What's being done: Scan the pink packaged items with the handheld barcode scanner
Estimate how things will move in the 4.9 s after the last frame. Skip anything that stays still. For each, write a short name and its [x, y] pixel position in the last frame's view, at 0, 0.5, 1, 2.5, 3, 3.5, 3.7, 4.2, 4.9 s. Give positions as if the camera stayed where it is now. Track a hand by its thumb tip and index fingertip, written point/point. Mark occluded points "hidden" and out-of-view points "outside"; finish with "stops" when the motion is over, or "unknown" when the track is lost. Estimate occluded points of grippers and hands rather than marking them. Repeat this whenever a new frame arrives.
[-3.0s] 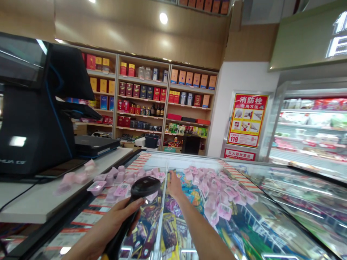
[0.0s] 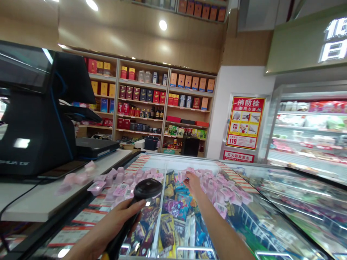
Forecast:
black and yellow barcode scanner: [142, 197] [137, 198] [131, 195] [142, 199] [129, 197] [140, 195] [144, 195] [145, 195] [140, 193]
pink jelly cup: [184, 176] [174, 180] [171, 181] hidden hidden hidden hidden hidden hidden
pink jelly cup: hidden hidden hidden [177, 178] [167, 181] [165, 180] [168, 188] stops
pink jelly cup: hidden hidden hidden hidden hidden hidden [191, 172] [187, 175] [174, 181]
pink jelly cup: hidden hidden hidden hidden [206, 207] [206, 207] [206, 225] [204, 228] [204, 228]
left hand: [147, 198]/[143, 212] [142, 200]/[140, 210] [137, 198]/[134, 209] [149, 202]/[146, 210] [135, 199]/[130, 213] [147, 197]/[141, 210] [149, 196]/[145, 209] [152, 195]/[148, 207] [146, 193]/[143, 208]
right hand: [185, 175]/[184, 173] [180, 178]/[181, 175] [176, 180]/[176, 176] [182, 176]/[180, 178] [174, 181]/[171, 183] [173, 180]/[172, 176] [194, 180]/[193, 177] [191, 175]/[188, 176] [178, 180]/[176, 177]

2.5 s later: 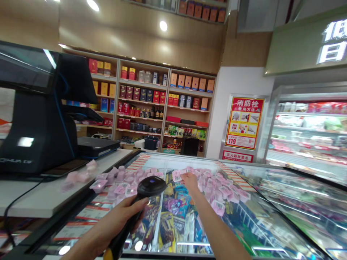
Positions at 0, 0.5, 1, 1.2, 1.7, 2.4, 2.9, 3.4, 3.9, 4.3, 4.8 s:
black and yellow barcode scanner: [144, 195] [132, 193] [142, 192] [145, 191] [147, 192] [142, 189] [127, 187] [144, 191] [150, 191] [165, 176] [164, 189]
pink jelly cup: [177, 176] [167, 179] [166, 178] [168, 185] [168, 185] [168, 185] [150, 186] hidden hidden hidden hidden
pink jelly cup: hidden hidden hidden [191, 171] [187, 174] [174, 180] hidden hidden hidden hidden hidden
pink jelly cup: hidden [205, 203] [205, 203] [204, 220] [203, 224] [203, 224] [203, 224] [203, 224] [198, 217] [189, 207] [186, 181]
left hand: [150, 198]/[147, 206] [137, 196]/[133, 209] [148, 194]/[143, 206] [151, 193]/[147, 205] [153, 191]/[149, 203] [147, 190]/[145, 204] [132, 190]/[129, 201] [148, 192]/[146, 205] [155, 190]/[154, 199] [168, 175]/[166, 181] [168, 192]/[167, 200]
right hand: [181, 175]/[180, 177] [174, 180]/[171, 182] [173, 178]/[172, 175] [194, 179]/[193, 175] [190, 174]/[188, 175] [177, 179]/[176, 176] [157, 171]/[159, 169] [185, 188]/[184, 183] [194, 207]/[190, 206] [195, 216]/[188, 202] [187, 187]/[186, 178]

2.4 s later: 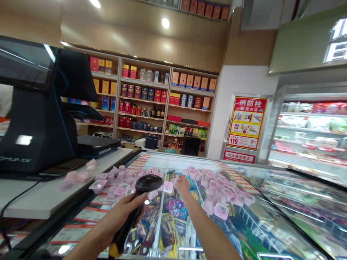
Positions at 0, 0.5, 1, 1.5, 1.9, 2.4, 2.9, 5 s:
black and yellow barcode scanner: [143, 192] [126, 189] [144, 193] [151, 194] [166, 177] [166, 192] [151, 193] [153, 187]
pink jelly cup: [168, 187] [151, 187] hidden hidden hidden hidden hidden hidden
pink jelly cup: [207, 228] [207, 228] [207, 228] [201, 221] [191, 209] [187, 183] [180, 184] hidden
left hand: [148, 193]/[145, 207] [132, 192]/[128, 204] [149, 195]/[146, 208] [157, 192]/[155, 202] [169, 176]/[168, 182] [169, 195]/[168, 204] [155, 197]/[153, 208] [158, 188]/[156, 197]
right hand: [179, 179]/[177, 176] [158, 171]/[160, 169] [187, 189]/[185, 184] [196, 210]/[192, 208] [197, 219]/[190, 204] [189, 188]/[188, 179] [182, 189]/[181, 185] [184, 181]/[182, 176]

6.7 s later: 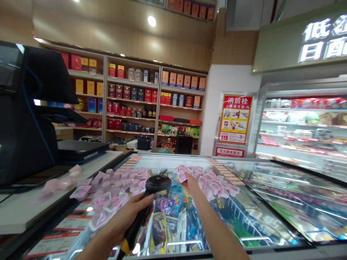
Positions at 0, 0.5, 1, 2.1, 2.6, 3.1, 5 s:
black and yellow barcode scanner: [151, 192] [137, 192] [142, 192] [152, 195] [141, 191] [141, 183] [146, 187]
pink jelly cup: hidden hidden hidden hidden [172, 182] [159, 179] hidden
left hand: [156, 195]/[153, 204] [143, 194]/[140, 204] [147, 193]/[144, 204] [157, 198]/[153, 206] [147, 193]/[144, 202] [146, 185]/[143, 195] [152, 188]/[148, 198]

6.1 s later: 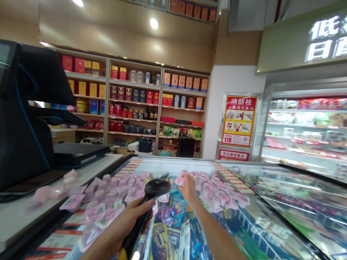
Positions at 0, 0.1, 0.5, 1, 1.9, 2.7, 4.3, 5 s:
black and yellow barcode scanner: [151, 196] [149, 196] [145, 197] [151, 198] [153, 202] [141, 204] [139, 198] [155, 208]
pink jelly cup: [180, 181] [179, 180] [172, 183] hidden hidden hidden hidden hidden
pink jelly cup: hidden hidden hidden hidden [192, 179] [169, 199] hidden hidden
left hand: [156, 198]/[153, 210] [154, 199]/[151, 212] [150, 200]/[147, 213] [156, 202]/[154, 214] [158, 206]/[155, 218] [146, 209]/[143, 219] [144, 204]/[142, 219] [161, 211]/[158, 222]
right hand: [182, 185]/[181, 177] [182, 186]/[180, 177] [172, 186]/[172, 181] [182, 186]/[179, 178] [186, 183]/[183, 184] [175, 199]/[171, 195] [159, 181]/[163, 174] [200, 197]/[200, 192]

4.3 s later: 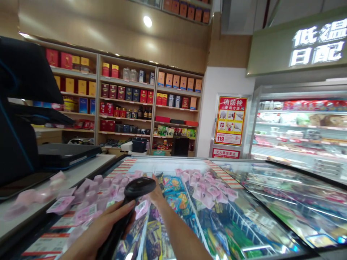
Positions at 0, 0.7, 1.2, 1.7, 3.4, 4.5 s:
black and yellow barcode scanner: [132, 196] [148, 205] [145, 205] [136, 200] [149, 199] [147, 202]
pink jelly cup: hidden hidden [179, 184] [169, 189] hidden hidden
left hand: [137, 201]/[135, 216] [153, 208]/[151, 218] [150, 210]/[147, 221] [144, 201]/[141, 212] [155, 200]/[153, 213] [153, 204]/[151, 215]
right hand: [153, 181]/[157, 173] [193, 194]/[193, 189] [183, 182]/[182, 183] [171, 187]/[172, 183] [177, 190]/[175, 186] [184, 185]/[184, 183]

